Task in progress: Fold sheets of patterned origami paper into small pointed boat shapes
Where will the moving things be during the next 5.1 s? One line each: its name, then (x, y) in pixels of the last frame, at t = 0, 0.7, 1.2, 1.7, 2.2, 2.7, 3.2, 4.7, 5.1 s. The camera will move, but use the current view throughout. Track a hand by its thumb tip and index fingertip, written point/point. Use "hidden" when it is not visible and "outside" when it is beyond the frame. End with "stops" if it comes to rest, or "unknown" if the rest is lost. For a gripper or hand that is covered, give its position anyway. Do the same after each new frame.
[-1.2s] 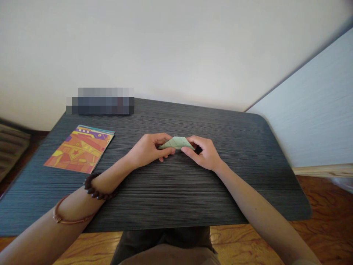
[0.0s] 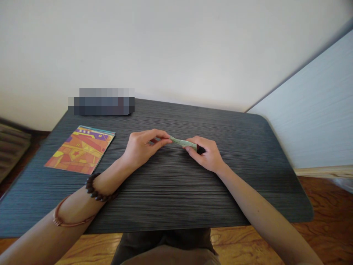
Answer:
folded green origami paper: (183, 143) (181, 144) (181, 143) (183, 143) (184, 141) (184, 142) (181, 134) stops
right hand: (188, 149)/(184, 146) (187, 149)/(183, 146) (188, 149)/(182, 147) (187, 151)/(186, 138) (187, 150)/(186, 138) (186, 150)/(185, 145) (188, 147)/(193, 137) (195, 140)/(196, 137) (197, 138)/(195, 135)

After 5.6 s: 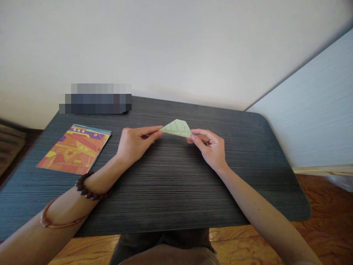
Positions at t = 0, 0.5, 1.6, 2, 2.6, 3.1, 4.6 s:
folded green origami paper: (177, 128) (176, 131) (178, 138) (177, 137) (175, 136) (174, 136) (170, 131)
left hand: (161, 133)/(162, 126) (157, 139)/(164, 131) (165, 142)/(164, 139) (165, 142)/(160, 134) (162, 134)/(160, 131) (163, 132)/(160, 132) (168, 130)/(170, 132)
right hand: (193, 138)/(192, 132) (192, 139)/(191, 132) (194, 136)/(191, 133) (194, 136)/(191, 134) (193, 138)/(189, 136) (192, 138)/(188, 137) (187, 143)/(183, 139)

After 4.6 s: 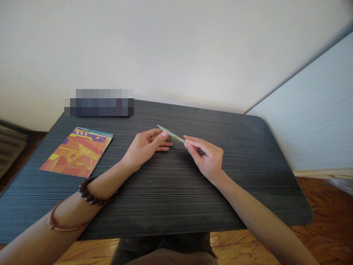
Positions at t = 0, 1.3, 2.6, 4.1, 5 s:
folded green origami paper: (172, 135) (176, 149) (176, 150) (172, 155) (180, 159)
left hand: (169, 134)/(171, 135) (177, 148)/(177, 137) (173, 150)/(177, 139) (167, 151)/(172, 145) (171, 164)/(181, 154)
right hand: (188, 146)/(184, 143) (177, 156)/(181, 154) (181, 154)/(185, 161) (182, 156)/(179, 151) (188, 157)/(182, 154)

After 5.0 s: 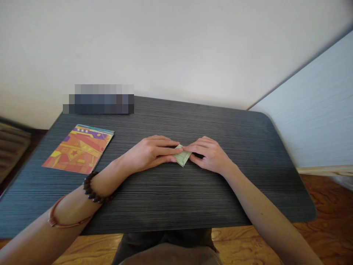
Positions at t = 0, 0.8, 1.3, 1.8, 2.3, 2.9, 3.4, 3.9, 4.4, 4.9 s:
folded green origami paper: (182, 155) (178, 151) (177, 151) (176, 152) (177, 152) (177, 152) (178, 150) (179, 149) (181, 146) (179, 144)
left hand: (172, 160)/(183, 151) (179, 144)/(180, 146) (178, 144)/(183, 143) (179, 148)/(183, 143) (180, 148)/(182, 144) (180, 147)/(182, 145) (180, 151)/(183, 147) (180, 152)/(182, 147) (176, 153)/(182, 145) (175, 144)/(181, 141)
right hand: (190, 154)/(183, 151) (189, 147)/(182, 144) (183, 151)/(183, 143) (183, 149)/(183, 146) (184, 148)/(183, 147) (183, 149)/(184, 149) (185, 147)/(186, 148) (187, 146)/(188, 147) (189, 145)/(190, 144) (188, 145)/(189, 144)

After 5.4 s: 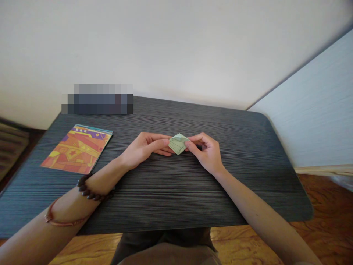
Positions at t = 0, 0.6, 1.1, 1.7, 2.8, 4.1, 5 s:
folded green origami paper: (179, 144) (177, 147) (174, 148) (174, 147) (172, 151) (172, 150) (173, 145)
left hand: (170, 142)/(177, 140) (175, 146)/(177, 141) (174, 144)/(177, 143) (174, 146)/(176, 143) (175, 145)/(175, 141) (174, 143)/(175, 142) (176, 151)/(177, 144)
right hand: (187, 145)/(188, 142) (184, 147)/(185, 145) (183, 150)/(182, 146) (182, 149)/(182, 143) (179, 152)/(180, 147) (181, 149)/(182, 146) (184, 144)/(185, 143)

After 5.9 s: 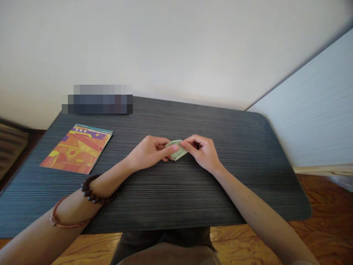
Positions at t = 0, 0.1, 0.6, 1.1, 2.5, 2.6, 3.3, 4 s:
left hand: (178, 150)/(177, 155) (177, 145)/(178, 150) (175, 143)/(177, 145) (176, 143)/(177, 146) (170, 152)/(173, 151) (170, 151)/(174, 148) (171, 144)/(175, 141) (172, 145)/(175, 142)

